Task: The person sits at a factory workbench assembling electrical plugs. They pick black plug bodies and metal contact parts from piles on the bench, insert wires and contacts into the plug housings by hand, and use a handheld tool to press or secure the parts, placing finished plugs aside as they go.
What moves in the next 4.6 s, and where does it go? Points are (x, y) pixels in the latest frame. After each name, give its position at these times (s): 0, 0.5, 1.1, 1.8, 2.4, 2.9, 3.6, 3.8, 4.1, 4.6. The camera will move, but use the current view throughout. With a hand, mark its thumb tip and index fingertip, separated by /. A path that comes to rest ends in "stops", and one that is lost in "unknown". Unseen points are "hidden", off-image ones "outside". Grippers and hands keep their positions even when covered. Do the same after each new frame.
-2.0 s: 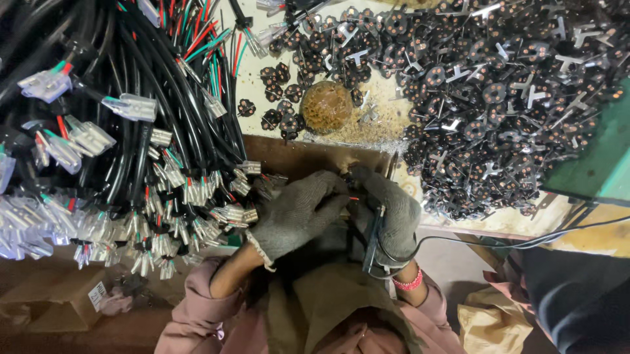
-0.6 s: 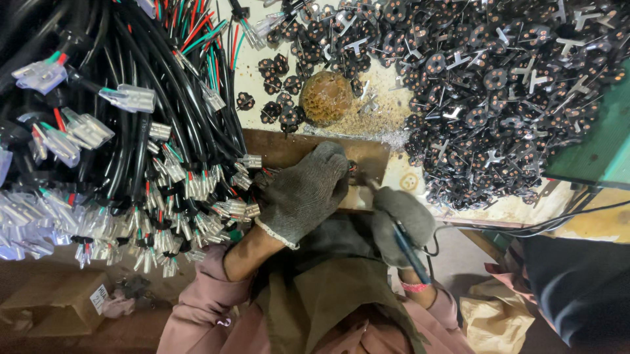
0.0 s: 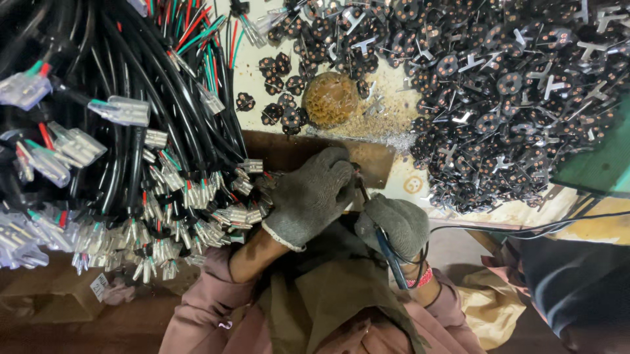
blue-handled soldering iron: (382, 238) (385, 232) (385, 235) (391, 229) (439, 266) (421, 210) (388, 206) (380, 203) (424, 252) (421, 231)
round black contact plate with metal tab: (355, 169) (355, 165) (355, 169) (354, 168) (334, 172) (342, 169) (342, 168) (342, 165) (338, 169) (344, 169)
round black contact plate with metal tab: hidden hidden hidden hidden hidden hidden hidden (380, 142) (401, 162) (401, 162)
left hand: (353, 185)/(348, 174) (351, 176)/(348, 168) (354, 194)/(347, 178) (352, 189)/(350, 175) (332, 180)/(330, 174) (338, 174)/(337, 170) (336, 174)/(333, 171) (336, 176)/(333, 171) (331, 177)/(327, 176) (338, 177)/(334, 173)
right hand: (364, 212)/(371, 207) (366, 210)/(373, 202) (362, 220)/(373, 206) (369, 208)/(379, 195) (403, 205)/(413, 191) (398, 149)/(414, 150) (373, 174)/(372, 166) (368, 184)/(364, 169) (403, 209)/(411, 191) (399, 196)/(414, 185)

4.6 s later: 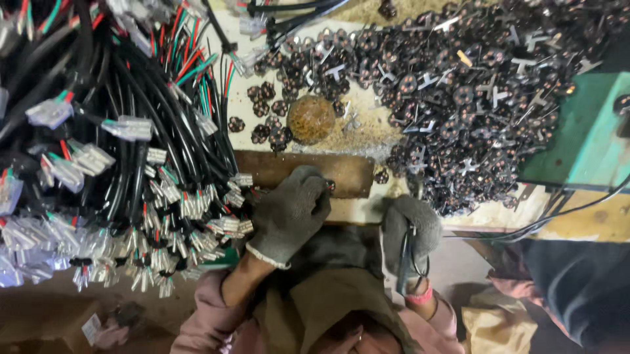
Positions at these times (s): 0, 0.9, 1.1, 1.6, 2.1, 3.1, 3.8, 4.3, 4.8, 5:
blue-handled soldering iron: (408, 241) (389, 220) (384, 214) (405, 240) (412, 204) (391, 216) (395, 231) (389, 226) (383, 237) (376, 242)
black cable with red and green wires: hidden (268, 198) (323, 185) hidden hidden hidden hidden hidden hidden hidden
round black contact plate with metal tab: (331, 186) (347, 185) (346, 182) hidden hidden hidden hidden hidden hidden hidden
round black contact plate with metal tab: (381, 177) (354, 167) stops
left hand: (325, 194)/(322, 190) (341, 200)/(337, 191) (315, 203)/(308, 181) (268, 202)/(265, 175) (176, 177)/(160, 146) (326, 220)/(327, 207) (331, 223)/(331, 214) (320, 210)/(320, 199) (317, 217)/(317, 204) (317, 222)/(321, 210)
right hand: (385, 209)/(397, 198) (373, 192)/(392, 185) (358, 192)/(380, 181) (377, 195)/(385, 178) (396, 177)/(391, 157) (351, 209)/(376, 192) (346, 226)/(341, 217) (344, 216)/(365, 195) (338, 218)/(344, 202) (334, 222)/(361, 196)

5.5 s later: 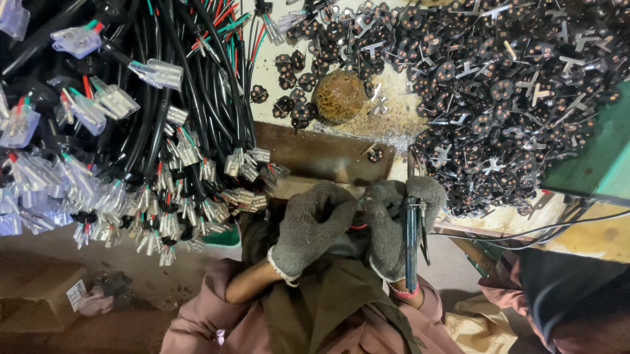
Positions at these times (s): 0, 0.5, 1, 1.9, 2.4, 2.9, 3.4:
blue-handled soldering iron: (412, 218) (393, 206) (406, 215) (389, 228) (390, 223) (392, 223) (387, 226)
black cable with red and green wires: (352, 209) (330, 124) (337, 176) (273, 176) stops
round black contact plate with metal tab: (375, 155) (373, 156) (357, 162) stops
left hand: (350, 206)/(350, 203) (335, 127)/(326, 130) (343, 177)/(338, 176) (351, 180)/(344, 181) (351, 179)/(351, 172) stops
right hand: (370, 205)/(400, 190) (364, 170)/(389, 170) (383, 188)/(403, 179) (385, 225)/(385, 197) (379, 219)/(386, 197) (375, 218)/(387, 200) (371, 216)/(379, 203)

